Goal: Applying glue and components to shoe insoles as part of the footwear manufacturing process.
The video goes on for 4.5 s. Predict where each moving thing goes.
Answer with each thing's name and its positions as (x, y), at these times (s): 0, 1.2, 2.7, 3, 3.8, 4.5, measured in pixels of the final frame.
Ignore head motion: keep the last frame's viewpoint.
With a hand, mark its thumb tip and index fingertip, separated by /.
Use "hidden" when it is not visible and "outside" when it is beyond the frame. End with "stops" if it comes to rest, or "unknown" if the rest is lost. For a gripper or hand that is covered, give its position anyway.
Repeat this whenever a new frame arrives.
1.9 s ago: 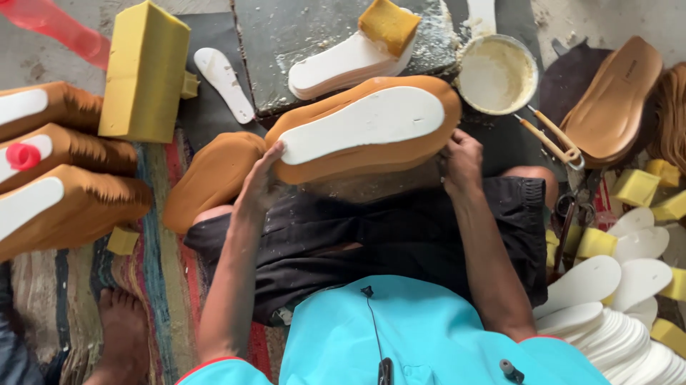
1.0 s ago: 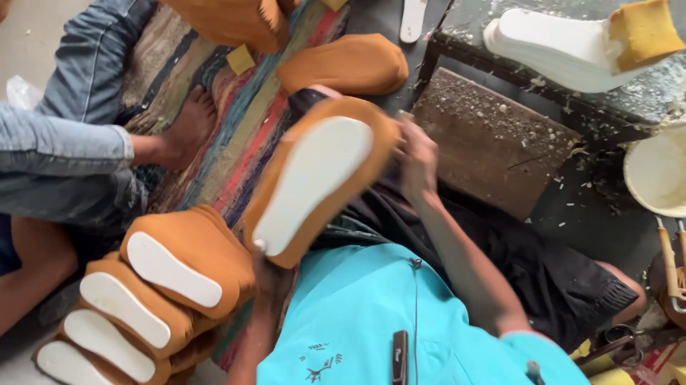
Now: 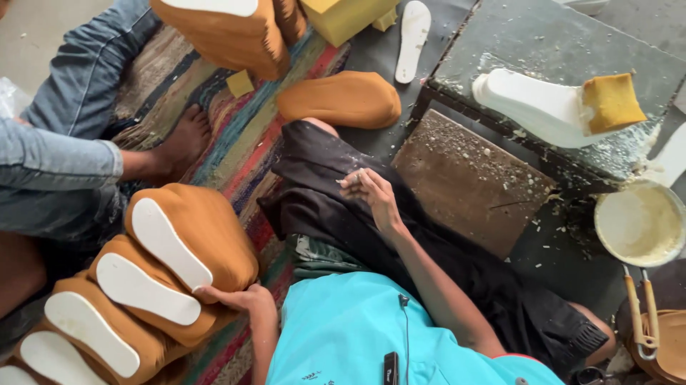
stack of tan insoles with white pads: (188, 246) (388, 174) stops
tan insole cover: (339, 99) (339, 99) (553, 161) (553, 157) (521, 173) (521, 173)
left hand: (243, 281)/(200, 286) (369, 105)/(369, 72) (478, 132)/(484, 127) (496, 118)/(499, 112) (477, 108)/(480, 93) (439, 80)/(444, 65)
right hand: (365, 173)/(350, 181) (631, 283)/(602, 273) (596, 194)/(600, 187) (596, 190)/(600, 186) (574, 205)/(577, 214) (579, 208)/(576, 217)

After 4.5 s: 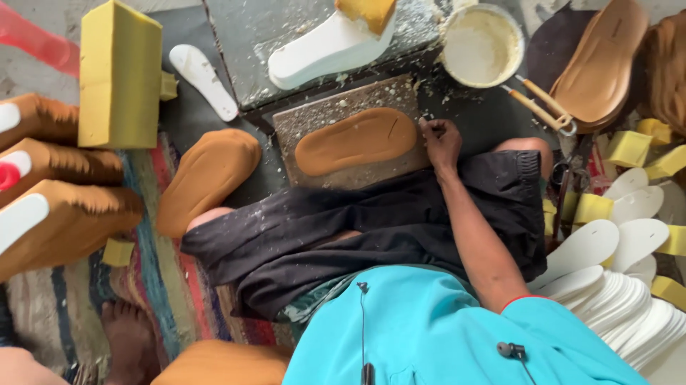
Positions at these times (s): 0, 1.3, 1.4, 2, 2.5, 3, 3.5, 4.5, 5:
yellow glue sponge: (367, 13) (403, 1) (458, 16) (452, 28) (350, 21) (452, 33) (471, 50) (327, 31) (358, 33)
left hand: (219, 165)/(206, 154) (283, 95)/(291, 84) (282, 95)/(288, 83) (280, 101)/(290, 76) (286, 93)/(289, 77) (276, 87)/(285, 82) (268, 80)/(286, 74) (294, 98)/(295, 81) (383, 0)/outside
right hand: (420, 120)/(426, 126) (404, 24)/outside (476, 24)/(461, 14) (468, 37)/(464, 12) (367, 17)/outside (469, 40)/(468, 25) (478, 54)/(477, 39) (341, 63)/(327, 38) (356, 58)/(354, 28)

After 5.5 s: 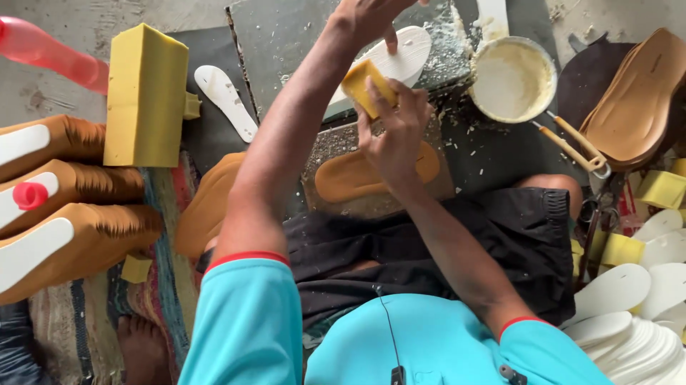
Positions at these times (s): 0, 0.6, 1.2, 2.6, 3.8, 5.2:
yellow glue sponge: (368, 88) (359, 87) (452, 33) (381, 76) (381, 76) hidden
white foam insole pad: (391, 59) (391, 59) (391, 59) (334, 202) (366, 171) (372, 171)
left hand: (408, 34)/(427, 3) (289, 127)/(293, 113) (293, 129)/(296, 116) (273, 219)/(273, 213) (302, 192)/(281, 177) (324, 185)/(316, 167)
right hand: (358, 118)/(363, 86) (356, 115)/(341, 85) (449, 43)/(461, 22) (400, 183)/(403, 165) (420, 164)/(431, 143) (404, 194)/(385, 173)

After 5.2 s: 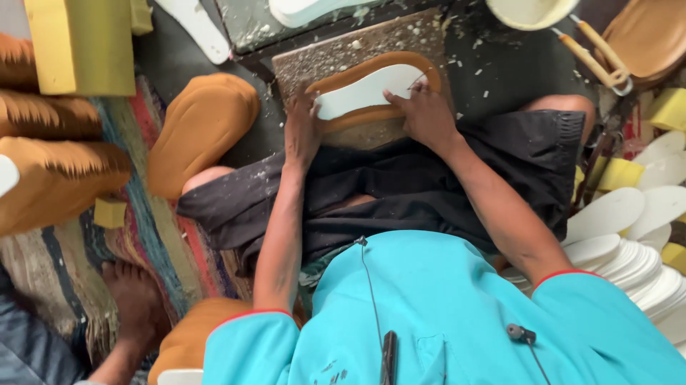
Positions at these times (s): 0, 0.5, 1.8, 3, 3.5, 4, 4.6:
left hand: (317, 105)/(307, 83) (328, 114)/(302, 88) (396, 226)/(372, 185) (267, 187)/(255, 154) (218, 174)/(218, 143) (265, 125)/(217, 108) (309, 105)/(253, 91)
right hand: (408, 115)/(387, 90) (414, 86)/(418, 78) (478, 59)/(481, 70) (375, 248)/(366, 244) (341, 225)/(328, 222) (383, 167)/(382, 159) (401, 237)/(397, 220)

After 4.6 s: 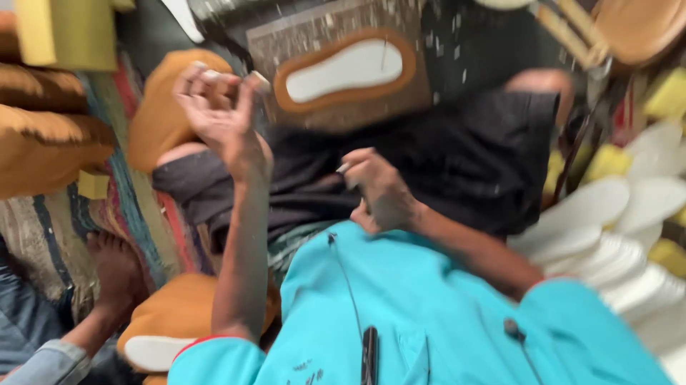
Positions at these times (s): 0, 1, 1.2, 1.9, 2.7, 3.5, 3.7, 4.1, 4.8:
left hand: (256, 80)/(199, 66) (308, 102)/(267, 73) (305, 112)/(272, 86) (291, 116)/(243, 87) (311, 200)/(299, 149) (264, 115)/(282, 95) (265, 109)/(292, 94) (253, 115)/(298, 96) (271, 101)/(315, 110)
right hand: (357, 213)/(348, 194) (309, 111)/(298, 92) (309, 124)/(300, 114) (322, 122)/(316, 123) (334, 96)/(334, 109) (321, 102)/(317, 91) (316, 111)/(311, 92) (326, 100)/(324, 92) (322, 106)/(314, 95)

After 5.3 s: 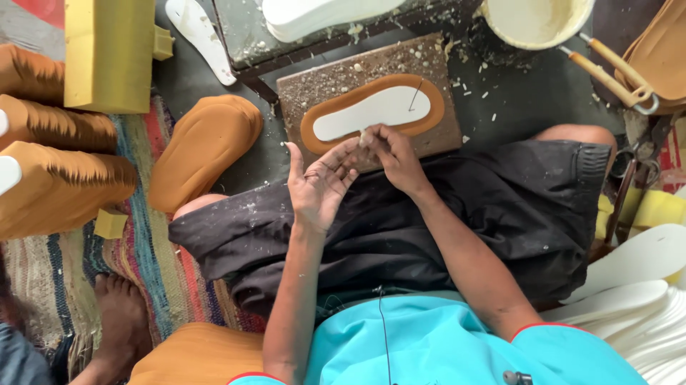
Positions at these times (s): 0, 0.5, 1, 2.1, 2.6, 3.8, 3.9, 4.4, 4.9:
left hand: (287, 144)/(353, 142) (342, 132)/(358, 125) (337, 142)/(332, 136) (352, 159)/(346, 154) (355, 169)/(363, 145) (298, 130)/(298, 119) (241, 113)/(227, 98) (124, 89)/(41, 68) outside
right hand: (369, 134)/(366, 141) (388, 124)/(359, 120) (425, 121)/(355, 129) (355, 157)/(347, 148) (370, 140)/(365, 134) (387, 129)/(382, 132) (386, 131)/(386, 126) (365, 143)/(377, 144) (362, 144)/(372, 142)

